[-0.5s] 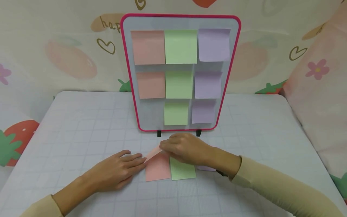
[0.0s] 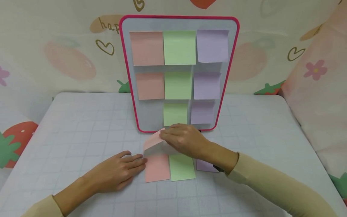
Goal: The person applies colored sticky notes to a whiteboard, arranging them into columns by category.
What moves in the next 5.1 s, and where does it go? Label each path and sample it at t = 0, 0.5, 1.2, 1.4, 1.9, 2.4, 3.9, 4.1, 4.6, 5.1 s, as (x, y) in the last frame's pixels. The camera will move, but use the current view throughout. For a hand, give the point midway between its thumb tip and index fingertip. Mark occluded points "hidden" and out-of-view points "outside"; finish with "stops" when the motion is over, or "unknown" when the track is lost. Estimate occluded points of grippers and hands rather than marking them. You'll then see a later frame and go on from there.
pink sticky note: (155, 139) (152, 123) (149, 114) (149, 116) (150, 115) (152, 116) (150, 117) (150, 117) (152, 116) hidden
right hand: (161, 136) (160, 123) (158, 116) (158, 117) (158, 117) (158, 117) (151, 120) (152, 119) (158, 117) unknown

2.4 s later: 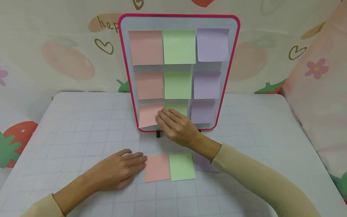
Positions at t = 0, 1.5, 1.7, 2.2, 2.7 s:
left hand: (141, 163) (138, 119) stops
right hand: (158, 117) (151, 120) (151, 119) (158, 117) unknown

